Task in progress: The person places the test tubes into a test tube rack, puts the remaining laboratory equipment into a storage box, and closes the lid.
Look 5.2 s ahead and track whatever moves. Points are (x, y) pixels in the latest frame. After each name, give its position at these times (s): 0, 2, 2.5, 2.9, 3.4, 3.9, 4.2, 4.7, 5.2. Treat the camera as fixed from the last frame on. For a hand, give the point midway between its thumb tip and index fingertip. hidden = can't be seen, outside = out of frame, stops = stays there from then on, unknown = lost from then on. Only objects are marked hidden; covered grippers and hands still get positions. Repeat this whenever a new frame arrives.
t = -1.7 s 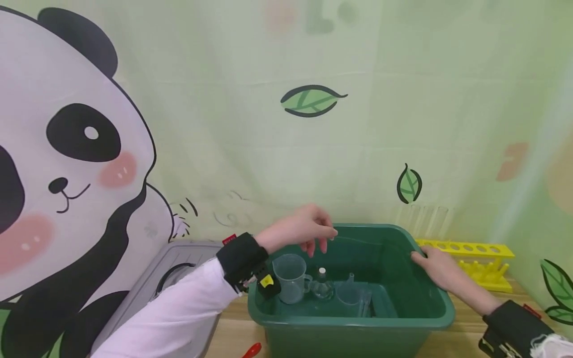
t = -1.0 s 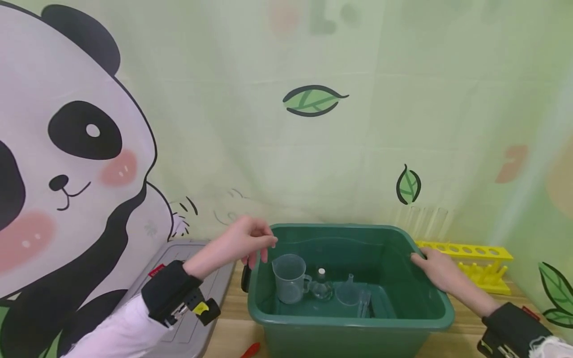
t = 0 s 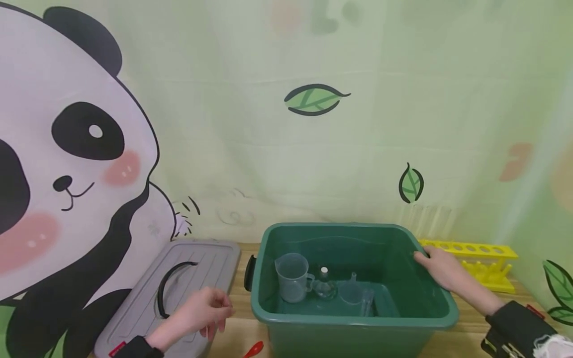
red long-handled spoon: (252, 351) hidden (230, 335) (213, 315) (208, 283) (213, 258) (229, 242) (267, 223) (310, 220)

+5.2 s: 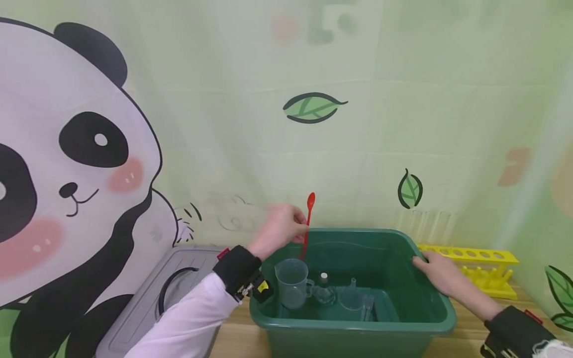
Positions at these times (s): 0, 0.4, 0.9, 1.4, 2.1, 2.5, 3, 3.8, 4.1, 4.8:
red long-handled spoon: (307, 225) (325, 234) (352, 252) (371, 264) (387, 288) (392, 299) (390, 310) (391, 313) stops
left hand: (304, 226) (320, 231) (344, 248) (361, 261) (378, 281) (382, 296) (382, 310) (383, 315) unknown

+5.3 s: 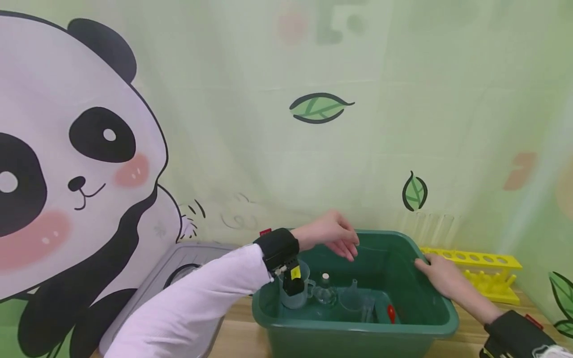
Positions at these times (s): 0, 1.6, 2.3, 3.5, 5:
gray box lid with black handle: (178, 297) (178, 297) hidden (180, 294) (187, 268)
left hand: (349, 240) (179, 264) unknown

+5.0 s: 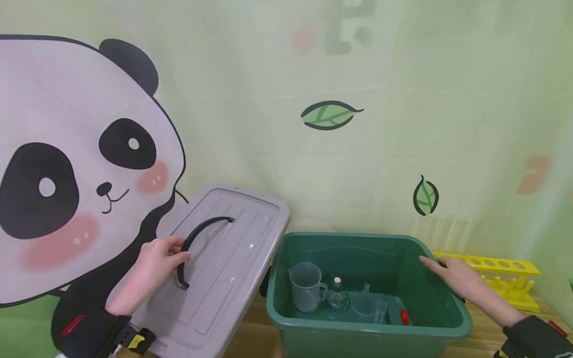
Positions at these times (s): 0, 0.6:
gray box lid with black handle: (205, 268) (253, 263)
left hand: (195, 244) (234, 234)
right hand: (411, 258) (421, 246)

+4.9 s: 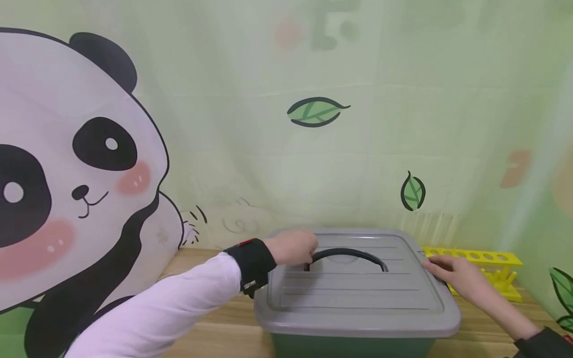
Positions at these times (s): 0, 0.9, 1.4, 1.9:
left hand: (303, 250) (253, 253) (262, 263) (262, 262)

